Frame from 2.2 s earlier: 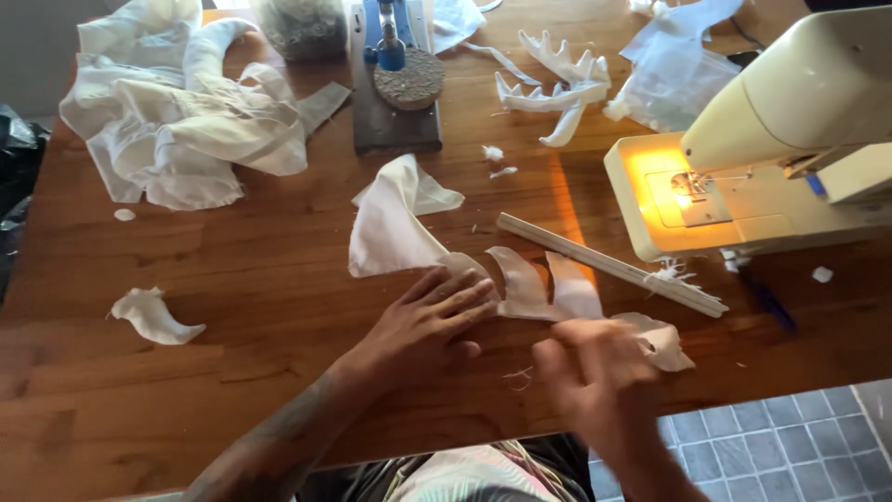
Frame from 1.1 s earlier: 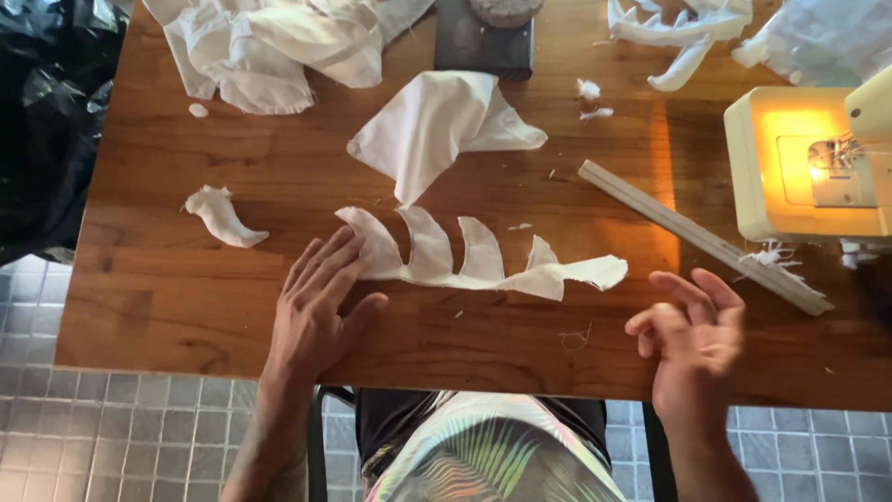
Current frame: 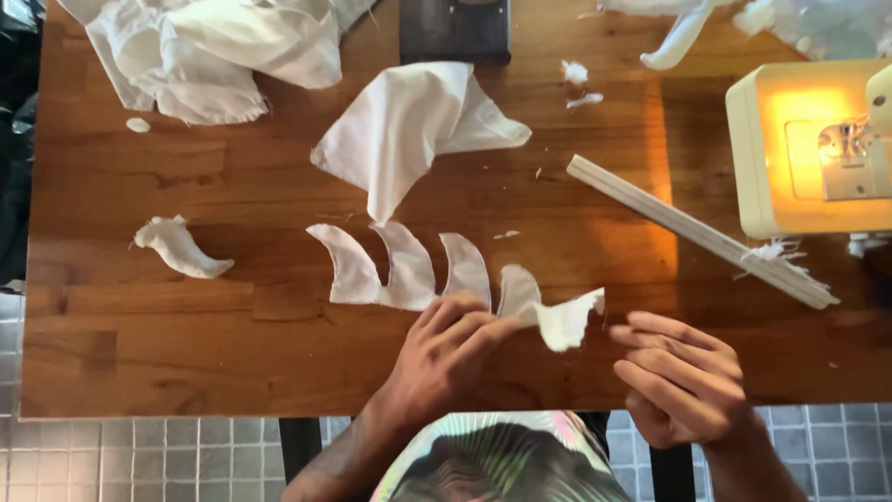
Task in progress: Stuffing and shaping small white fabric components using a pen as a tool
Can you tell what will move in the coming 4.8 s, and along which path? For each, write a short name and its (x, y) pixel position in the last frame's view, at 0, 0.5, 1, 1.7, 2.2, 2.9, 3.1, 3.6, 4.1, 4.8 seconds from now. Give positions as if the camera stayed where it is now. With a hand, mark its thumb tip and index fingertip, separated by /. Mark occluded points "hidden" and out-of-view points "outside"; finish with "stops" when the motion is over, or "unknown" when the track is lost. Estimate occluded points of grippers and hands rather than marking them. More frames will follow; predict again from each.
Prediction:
white fabric strip with claw-shaped points: (463, 276) (461, 279) (460, 275) (467, 270) (491, 274) (490, 281) (497, 287) (510, 249) stops
left hand: (516, 363)/(517, 318) (508, 353)/(532, 320) (538, 383)/(542, 318) (384, 345)/(329, 275) (376, 340)/(365, 295) (400, 310)/(396, 307) (436, 264)/(434, 264) (482, 186)/(459, 185) (486, 194)/(479, 193) (485, 202)/(486, 202)
right hand: (640, 369)/(619, 372) (590, 333)/(573, 326) (571, 305)/(566, 291) (557, 363)/(561, 292) (588, 349)/(596, 291) (554, 317)/(565, 290) (467, 312)/(476, 281) (502, 194)/(500, 188) (493, 208)/(494, 203) (494, 205)/(497, 199)

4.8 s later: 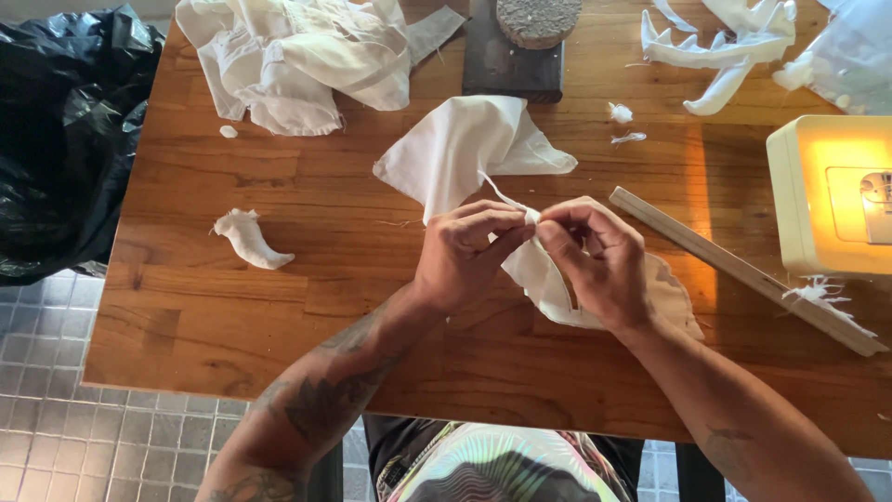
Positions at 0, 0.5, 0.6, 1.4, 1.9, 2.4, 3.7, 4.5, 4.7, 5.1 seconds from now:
white fabric strip with claw-shaped points: (546, 273) (549, 272) (548, 272) (550, 274) (552, 273) (552, 274) (556, 279) (550, 235) (555, 233) (552, 228)
left hand: (531, 223)/(533, 222) (528, 223)/(526, 220) (523, 223)/(519, 218) (526, 237)/(532, 231) (525, 254)/(520, 264) (529, 238)/(537, 227) (542, 274)/(525, 308) (530, 232)/(514, 208) (545, 243)/(538, 227) (538, 233)/(536, 228)
right hand: (538, 228)/(541, 222) (541, 223)/(543, 215) (541, 227)/(544, 216) (537, 235)/(559, 221) (548, 231)/(572, 223) (554, 226)/(574, 216) (540, 249)/(568, 253) (531, 240)/(544, 228) stops

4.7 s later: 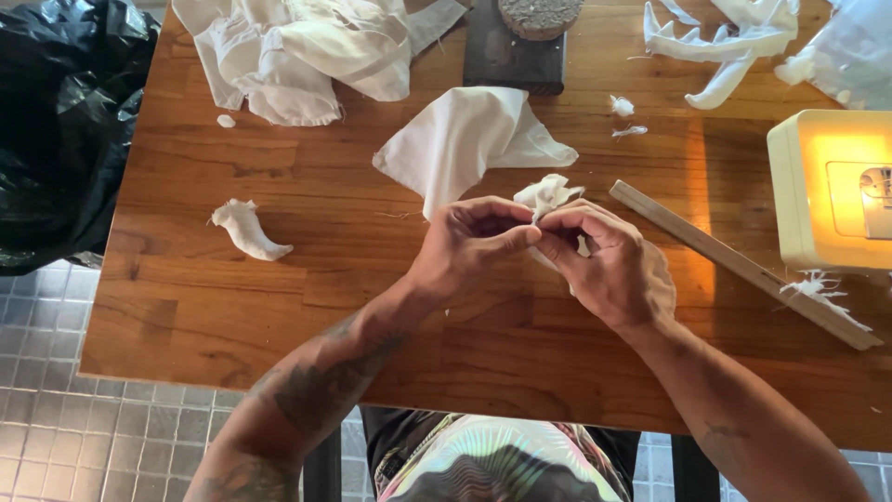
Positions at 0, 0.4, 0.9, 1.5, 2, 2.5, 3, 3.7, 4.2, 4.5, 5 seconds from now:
white fabric strip with claw-shaped points: (553, 226) (551, 220) (546, 229) (538, 226) (540, 242) (534, 234) (544, 254) (544, 257) (548, 245) (539, 255) (526, 294)
left hand: (543, 236)/(536, 220) (537, 225)/(535, 220) (533, 225)/(533, 218) (516, 221)/(515, 218) (533, 234)/(524, 213) (529, 235)/(514, 237) (535, 238)/(526, 253) (534, 237)/(534, 245) (546, 243)/(543, 233) (542, 238)/(539, 246) (519, 308)/(529, 312)
right hand: (528, 232)/(539, 225) (530, 230)/(540, 227) (539, 228)/(542, 228) (553, 222)/(548, 227) (537, 241)/(555, 229) (539, 238)/(569, 230) (553, 233)/(597, 233) (561, 226)/(601, 238) (564, 224)/(603, 239) (560, 228)/(597, 245) (536, 258)/(575, 274)

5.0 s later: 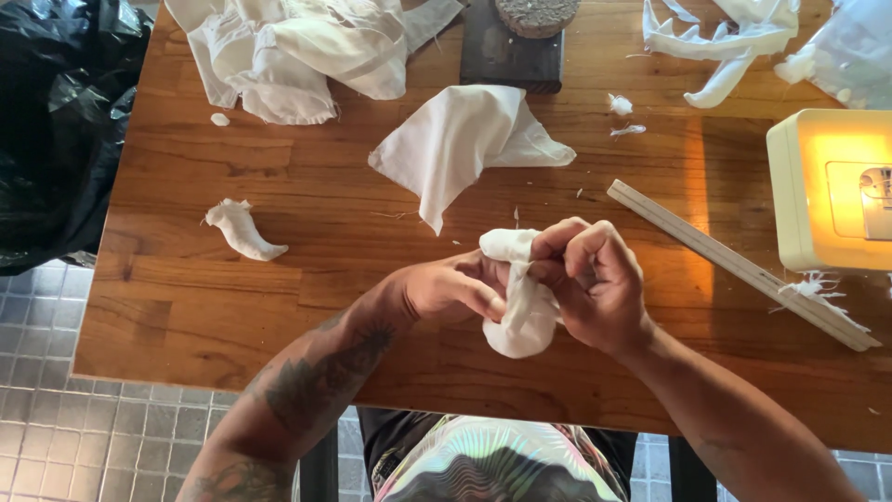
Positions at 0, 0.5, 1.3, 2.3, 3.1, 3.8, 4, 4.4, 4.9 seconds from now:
white fabric strip with claw-shaped points: (523, 296) (543, 248) (539, 254) (512, 226) (529, 227) (509, 244) (505, 222) (507, 219) (516, 236)
left hand: (516, 309)/(525, 313) (540, 247)/(533, 245) (538, 254)/(545, 261) (519, 221)/(514, 191) (526, 234)/(499, 201) (495, 221)/(484, 208) (488, 225)/(483, 214) (496, 237)/(506, 223) (514, 241)/(511, 224)
right hand: (533, 260)/(572, 276) (552, 231)/(581, 241) (546, 226)/(562, 224) (530, 229)/(532, 220) (556, 214)/(556, 219) (520, 234)/(522, 235) (504, 247)/(509, 248) (518, 256)/(527, 244) (522, 243)/(520, 223)

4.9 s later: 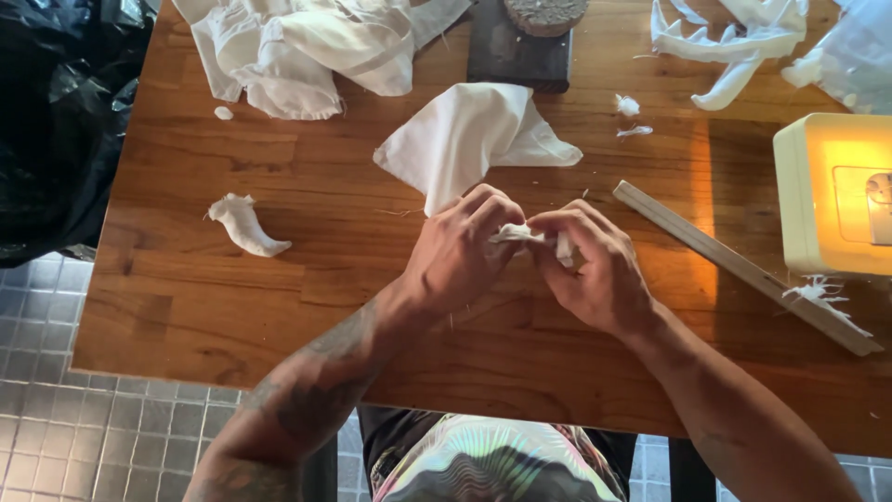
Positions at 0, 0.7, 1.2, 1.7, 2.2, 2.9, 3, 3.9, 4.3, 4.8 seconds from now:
white fabric strip with claw-shaped points: (524, 234) (543, 215) (530, 213) (543, 226) (542, 223) (529, 205) (529, 199) (520, 222) (529, 220) (532, 235)
left hand: (522, 239)/(520, 221) (555, 239)/(538, 219) (534, 234)/(518, 230) (556, 256)/(536, 254) (553, 257)/(538, 259) (514, 196)/(505, 193) (504, 194)/(490, 189) (531, 241)/(517, 209) (537, 234)/(514, 209) (523, 234)/(530, 208)
right hand: (530, 241)/(529, 221) (558, 220)/(557, 211) (544, 238)/(552, 224) (560, 226)/(575, 236) (567, 234)/(582, 249) (557, 225)/(555, 241) (559, 220)/(557, 236) (510, 247)/(531, 231) (544, 218)/(543, 218) (546, 227)/(559, 210)

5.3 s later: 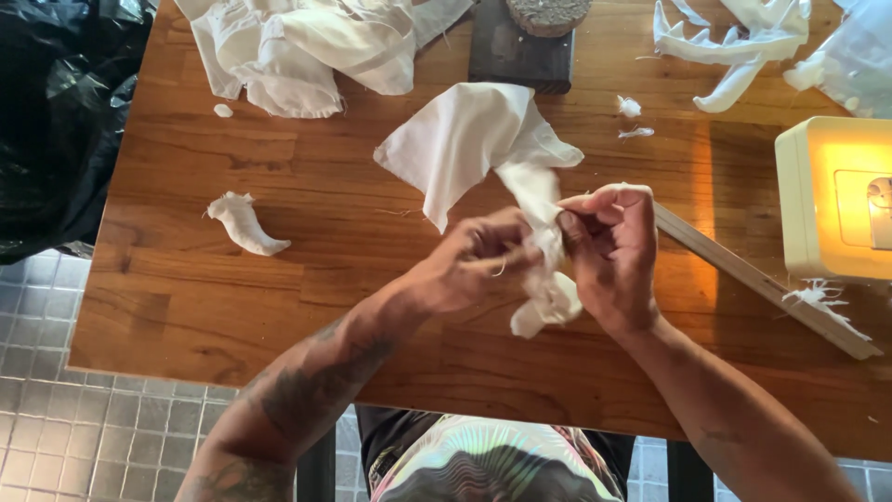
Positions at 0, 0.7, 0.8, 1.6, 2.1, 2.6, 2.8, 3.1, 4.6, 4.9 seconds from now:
white fabric strip with claw-shaped points: (544, 245) (548, 253) (546, 257) (540, 228) (528, 231) (537, 232) (538, 228) (537, 231) (539, 245) (532, 246)
left hand: (548, 247)/(545, 255) (540, 252)/(536, 262) (532, 259)/(531, 267) (538, 233)/(530, 228) (544, 238)/(529, 235) (539, 229)/(530, 223) (540, 241)/(532, 228) (534, 227)/(528, 224) (520, 241)/(539, 221) (524, 247)/(538, 247)
right hand: (563, 218)/(591, 210) (564, 228)/(593, 229) (562, 232)/(591, 232) (549, 243)/(571, 252) (540, 239)/(544, 230) (551, 224)/(554, 227) (539, 230)/(541, 229) (551, 223)/(550, 222) (546, 229)/(543, 257) (545, 240)/(551, 263)

